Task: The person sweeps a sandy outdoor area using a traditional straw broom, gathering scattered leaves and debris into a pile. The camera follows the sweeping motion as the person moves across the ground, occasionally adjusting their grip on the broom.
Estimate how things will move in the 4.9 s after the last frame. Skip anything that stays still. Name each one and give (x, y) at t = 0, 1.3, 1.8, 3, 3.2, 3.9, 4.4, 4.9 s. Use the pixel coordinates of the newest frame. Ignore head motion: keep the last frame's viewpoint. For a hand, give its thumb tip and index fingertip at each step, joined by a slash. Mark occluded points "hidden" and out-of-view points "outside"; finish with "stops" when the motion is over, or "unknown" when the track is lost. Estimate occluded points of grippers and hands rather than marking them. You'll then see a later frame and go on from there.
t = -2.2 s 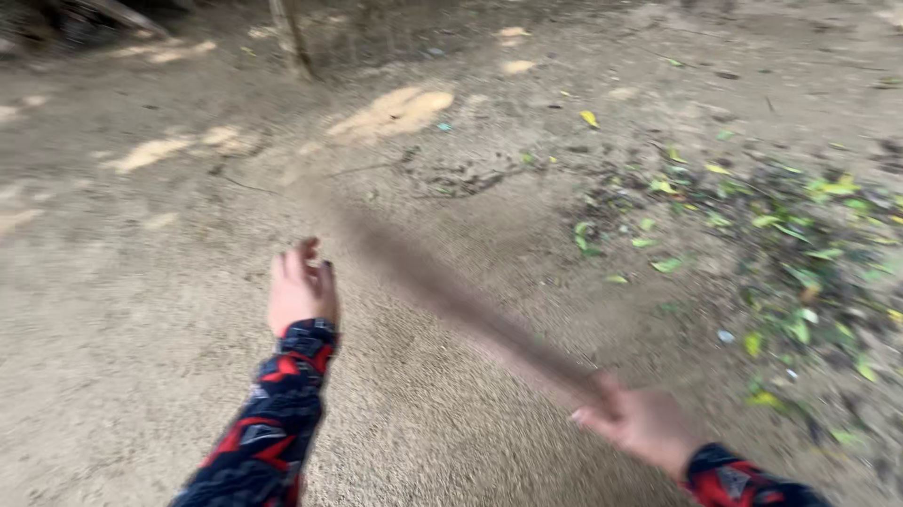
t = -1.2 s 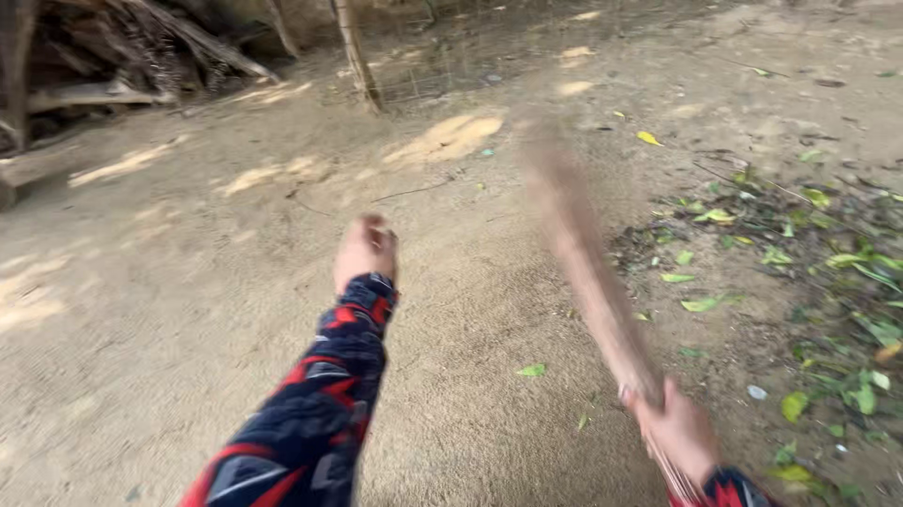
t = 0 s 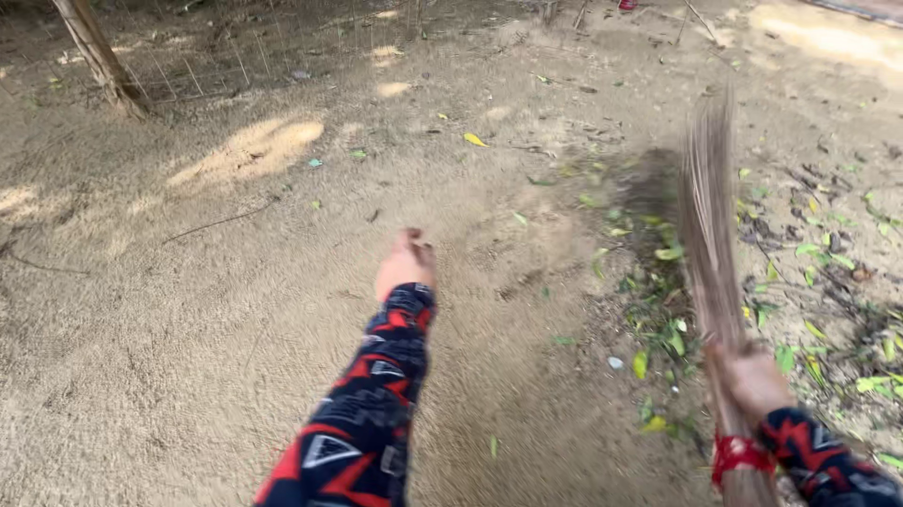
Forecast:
straw broom with red cloth tie: (720, 310) outside (341, 294) (197, 306) (350, 263) (584, 218) (628, 288) (520, 240)
left hand: (423, 249)/(416, 240) (66, 499)/outside (282, 394)/(278, 346) (246, 334)/(194, 330) (359, 316)/(328, 295) (470, 207)/(467, 193) (405, 173)/(387, 161) (343, 168)/(336, 154)
right hand: (706, 340)/(718, 358) (368, 237)/(364, 240) (302, 244)/(291, 246) (414, 220)/(406, 220) (452, 240)/(448, 244) (573, 254)/(585, 253) (674, 342)/(691, 349) (534, 280)/(557, 282)

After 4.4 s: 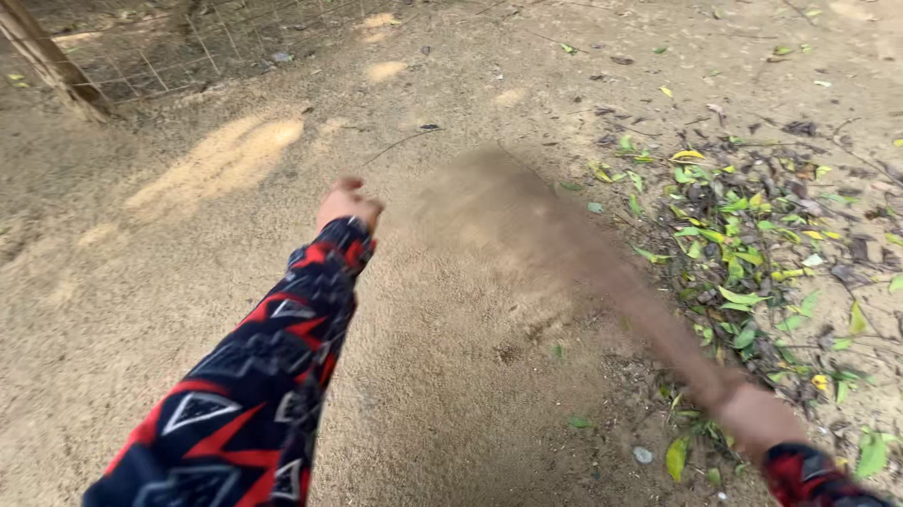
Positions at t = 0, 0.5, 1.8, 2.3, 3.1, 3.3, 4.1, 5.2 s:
straw broom with red cloth tie: (656, 324) (520, 279) (238, 307) (418, 170) (244, 248) (355, 226) (297, 212) (484, 164)
left hand: (376, 204)/(356, 187) (301, 202)/(293, 183) (305, 245)/(295, 224) (316, 249)/(305, 238) (310, 274)/(271, 268) (368, 281)/(348, 254) (350, 248)/(330, 245) (470, 194)/(459, 196)
right hand: (711, 399)/(734, 406) (534, 337)/(565, 331) (338, 338)/(359, 310) (411, 191)/(429, 204) (411, 219)/(407, 217) (422, 221)/(419, 216) (491, 231)/(483, 221) (478, 185)/(474, 201)

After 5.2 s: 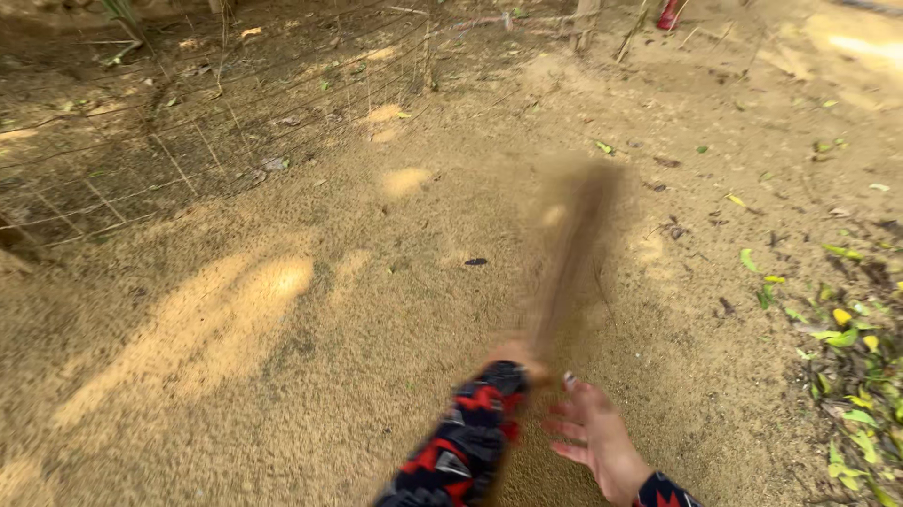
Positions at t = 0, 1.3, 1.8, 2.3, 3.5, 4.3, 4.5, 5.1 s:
straw broom with red cloth tie: (547, 317) (587, 294) (564, 291) (634, 321) outside (818, 306) (651, 266) (523, 231)
left hand: (538, 360)/(515, 355) (333, 265)/(331, 240) (297, 195)/(269, 174) (414, 244)/(393, 236) (579, 189)/(575, 169) (500, 171)/(484, 149) (485, 147)/(467, 127) (361, 66)/(346, 46)
right hand: (573, 380)/(557, 387) (581, 328)/(587, 323) (571, 328)/(576, 306) (642, 358)/(647, 365) outside (798, 317)/(833, 344) (655, 287)/(666, 298) (522, 252)/(531, 276)

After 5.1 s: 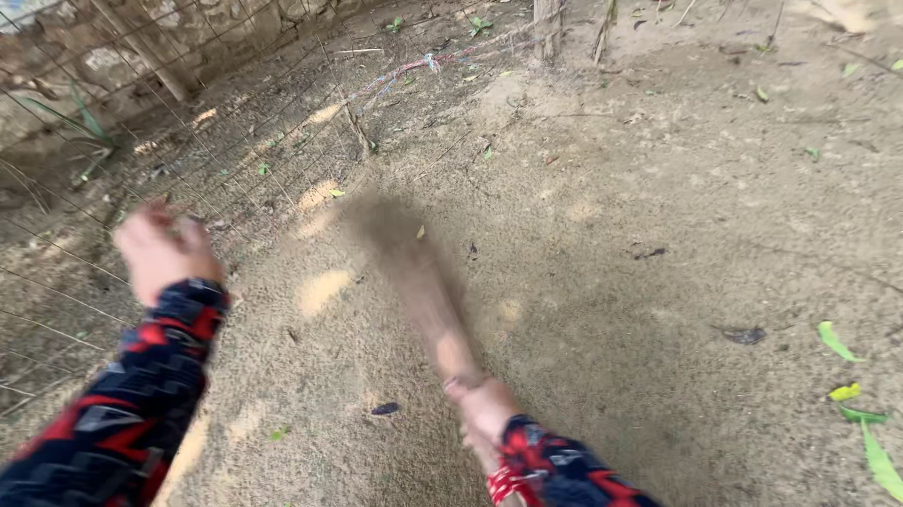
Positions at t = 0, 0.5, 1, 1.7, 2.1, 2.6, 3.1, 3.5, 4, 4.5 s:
straw broom with red cloth tie: (451, 352) (364, 438) (517, 320) outside (566, 331) (551, 239) (567, 240) (523, 226) (486, 253) (599, 192)
left hand: (185, 223)/(155, 211) (171, 155)/(136, 145) (346, 229)/(347, 215) (552, 218)/(534, 203) (683, 217)/(670, 189) (557, 218)/(545, 194) (347, 190)/(326, 180) (354, 182)/(333, 171) (385, 165)/(364, 154) (398, 80)/(368, 77)
right hand: (445, 388)/(467, 408) (391, 481)/(413, 466) (511, 350)/(530, 352) (731, 370)/(767, 371) (582, 381)/(606, 361) (597, 330)/(625, 319) (612, 276)/(634, 264) (548, 261)/(561, 259) (527, 252)/(531, 265) (591, 208)/(596, 226)

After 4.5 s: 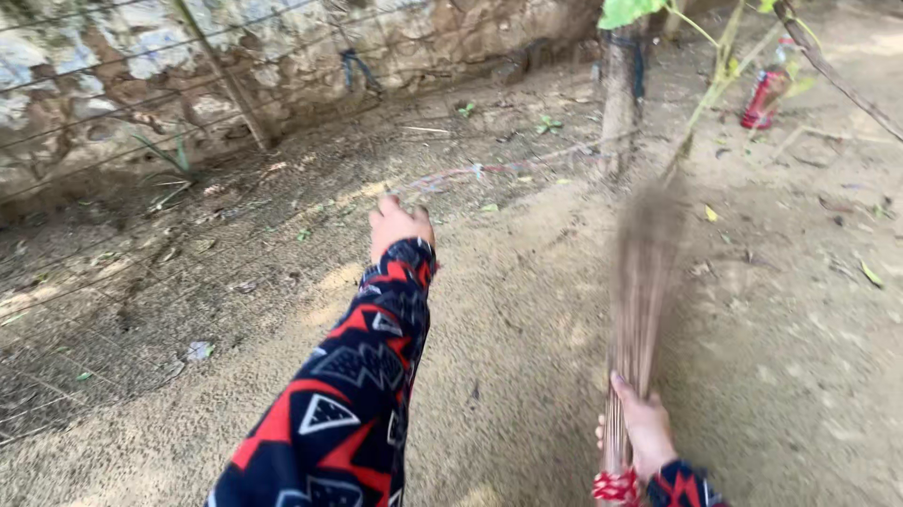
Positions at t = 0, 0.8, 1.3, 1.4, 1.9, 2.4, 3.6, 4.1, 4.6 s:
straw broom with red cloth tie: (631, 359) (891, 492) outside outside outside (691, 396) outside (776, 424) outside
left hand: (420, 209)/(392, 199) (570, 317)/(551, 304) (626, 270)/(615, 251) (659, 282)/(650, 260) (707, 305)/(711, 277) (657, 298)/(657, 271) (590, 256)/(592, 235) (757, 298)/(764, 276) outside
right hand: (617, 378)/(622, 397) (865, 496)/outside outside outside outside (688, 437)/(703, 440) outside (800, 473)/(815, 481) outside

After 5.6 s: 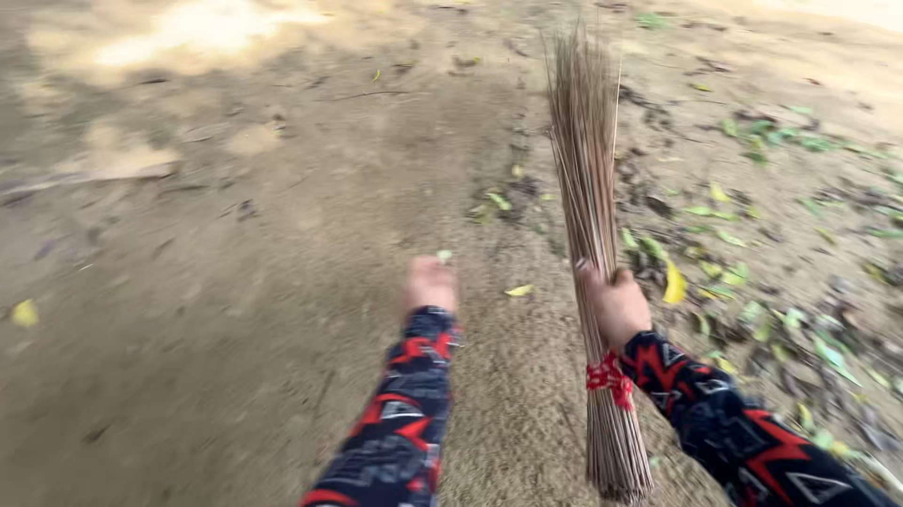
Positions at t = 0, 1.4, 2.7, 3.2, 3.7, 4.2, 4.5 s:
straw broom with red cloth tie: (597, 261) (367, 260) outside outside (686, 360) (681, 469) outside
left hand: (443, 265)/(440, 255) (313, 308)/(294, 274) (790, 413)/(806, 358) (760, 503)/(750, 450) (692, 457)/(682, 399) (551, 496)/(567, 434) (347, 494)/(408, 472)
right hand: (586, 265)/(603, 280) (813, 382)/(802, 350) outside (902, 455)/outside (836, 444)/(793, 447) outside/(808, 481) outside/(730, 472)

